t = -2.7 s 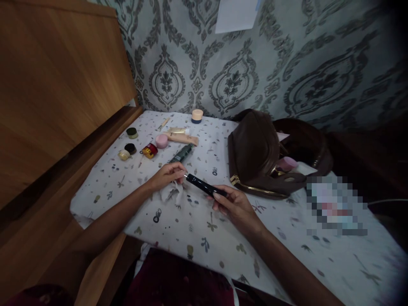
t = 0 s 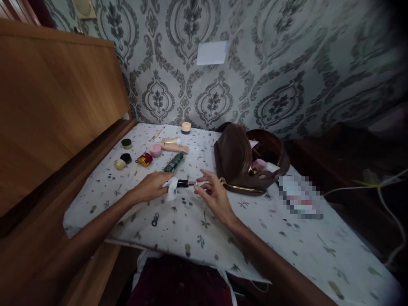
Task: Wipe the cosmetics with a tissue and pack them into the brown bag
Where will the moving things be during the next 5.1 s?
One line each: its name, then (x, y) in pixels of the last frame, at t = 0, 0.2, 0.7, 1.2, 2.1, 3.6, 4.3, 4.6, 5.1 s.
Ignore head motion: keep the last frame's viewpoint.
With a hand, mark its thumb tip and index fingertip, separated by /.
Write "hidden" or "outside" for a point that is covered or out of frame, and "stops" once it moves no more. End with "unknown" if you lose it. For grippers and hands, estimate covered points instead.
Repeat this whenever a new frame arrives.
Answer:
black cosmetic tube: (180, 184) (178, 192) (170, 193) (178, 193) (178, 194) (184, 199) (187, 200) (181, 194) (179, 189)
white tissue: (171, 187) (171, 195) (191, 207) (169, 198) (163, 191) (179, 206) (183, 204) (161, 197) (161, 190)
left hand: (170, 186)/(173, 186) (167, 190)/(175, 188) (183, 199)/(189, 198) (161, 191)/(173, 188) (153, 190)/(162, 186) (182, 205)/(183, 204) (177, 208)/(187, 198) (156, 202)/(165, 192) (165, 172)/(161, 173)
right hand: (194, 186)/(195, 176) (192, 194)/(189, 195) (194, 199)/(192, 199) (192, 198)/(193, 199) (191, 198)/(193, 197) (189, 203)/(190, 201) (194, 201)/(194, 197) (199, 195)/(198, 192) (193, 203)/(194, 198)

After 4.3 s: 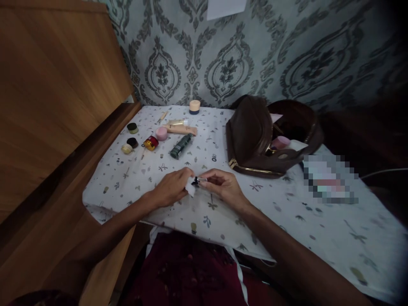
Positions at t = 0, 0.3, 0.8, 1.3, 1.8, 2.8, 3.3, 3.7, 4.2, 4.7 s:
black cosmetic tube: (194, 182) (187, 176) (184, 171) (200, 153) (196, 167) (248, 162) outside (331, 103) (312, 107) (357, 86)
white tissue: (190, 186) (167, 179) (166, 172) (199, 181) (185, 161) (224, 179) (265, 151) hidden hidden hidden
left hand: (183, 190)/(193, 180) (163, 185)/(171, 174) (169, 154)/(166, 156) (198, 161)/(195, 162) (184, 134)/(190, 143) (229, 178)/(243, 157) (245, 144)/(285, 136) (246, 144)/(292, 130) (250, 144)/(290, 131) (251, 143)/(293, 130)
right hand: (200, 183)/(201, 179) (205, 177)/(205, 174) (199, 185)/(201, 180) (201, 178)/(206, 179) (203, 179)/(198, 185) (280, 152)/(265, 156) outside (343, 99)/(336, 102) (318, 103)/(315, 109) (367, 77)/(362, 89)

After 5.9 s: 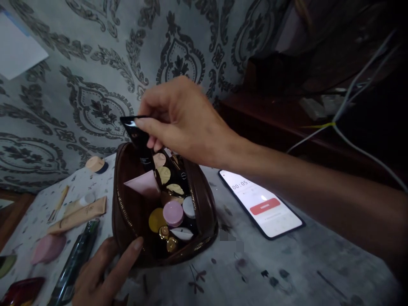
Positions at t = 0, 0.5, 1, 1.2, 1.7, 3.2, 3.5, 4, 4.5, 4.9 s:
black cosmetic tube: (139, 139) (122, 148) (113, 176) (108, 191) hidden hidden hidden hidden hidden hidden
white tissue: hidden hidden hidden hidden hidden (55, 299) (64, 274) outside outside outside
dark green bottle: (75, 262) (75, 262) (75, 262) (75, 262) (75, 262) (75, 262) (77, 251) outside outside outside
left hand: (108, 270)/(131, 243) (116, 267)/(133, 239) (130, 270)/(138, 239) (122, 264)/(138, 239) (124, 261)/(130, 240) (46, 272)/(64, 247) (74, 273)/(70, 248) outside outside/(79, 293) outside
right hand: (133, 124)/(143, 135) (127, 141)/(133, 149) unknown

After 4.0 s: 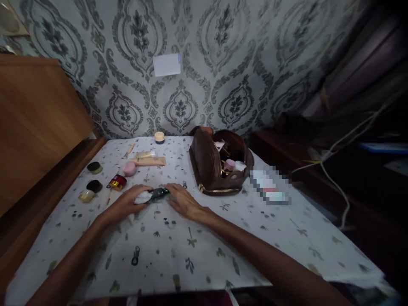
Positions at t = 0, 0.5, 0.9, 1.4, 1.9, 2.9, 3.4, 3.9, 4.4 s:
white tissue: (143, 198) (143, 199) (143, 200) (143, 200) (142, 201) (138, 203) (157, 192) (166, 198) (153, 185)
dark green bottle: (157, 195) (160, 202) (140, 203) (152, 203) (160, 200) (152, 193) (159, 194) (153, 187) (162, 189)
left hand: (147, 203)/(152, 190) (159, 193)/(158, 192) (166, 198)/(166, 197) (148, 195)/(143, 195) (159, 195)/(160, 191) (137, 214)/(140, 196) (151, 195)/(157, 186) (159, 204)/(166, 193) (150, 189)/(154, 180)
right hand: (168, 200)/(160, 185) (169, 204)/(167, 187) (167, 205)/(168, 185) (164, 206)/(162, 202) (167, 202)/(163, 201) (169, 202)/(165, 193) (168, 201)/(166, 198) (169, 200)/(166, 195) (171, 192)/(169, 190)

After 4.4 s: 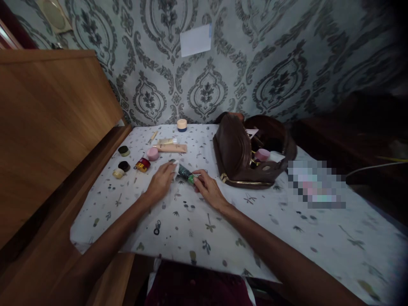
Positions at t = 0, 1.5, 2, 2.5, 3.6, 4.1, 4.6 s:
white tissue: (176, 169) (165, 173) (176, 183) (165, 179) (259, 145) (250, 146) (248, 150)
dark green bottle: (184, 173) (178, 172) (178, 170) (177, 175) (395, 92) (286, 106) (243, 116)
left hand: (173, 173)/(177, 165) (164, 157)/(169, 164) (186, 179)/(194, 177) (164, 158)/(168, 161) (239, 143)/(266, 125) (235, 144)/(257, 128) (233, 148)/(260, 128)
right hand: (194, 178)/(191, 176) (191, 183)/(190, 179) (193, 182)/(190, 183) (195, 178)/(192, 179) outside (298, 93)/(295, 94) (247, 111)/(251, 112)

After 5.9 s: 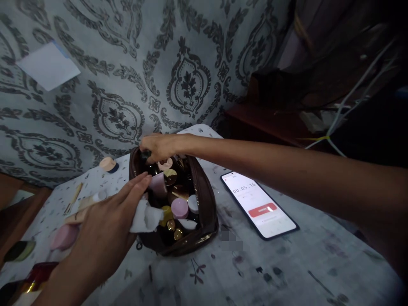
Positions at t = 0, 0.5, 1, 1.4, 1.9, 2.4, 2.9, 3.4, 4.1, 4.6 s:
white tissue: (146, 217) (143, 216) (91, 265) outside (65, 297) (59, 298) (53, 300) (47, 302) outside outside
dark green bottle: (146, 155) (149, 157) (112, 181) hidden hidden hidden hidden hidden hidden hidden
slim beige cosmetic tube: (76, 196) (76, 196) (76, 196) (76, 196) (76, 196) (76, 197) (77, 200) (87, 226) (99, 269) (89, 298)
left hand: (126, 216)/(152, 177) (129, 211)/(147, 174) (81, 281)/(104, 232) outside/(102, 288) (47, 301)/(70, 272) (70, 209)/(72, 201) (66, 209)/(63, 207) (40, 296)/(72, 267) outside/(90, 272) (26, 295)/(54, 283)
right hand: (150, 162)/(147, 158) (151, 156)/(152, 158) (138, 187)/(138, 188) outside outside outside outside outside/(78, 267) outside outside

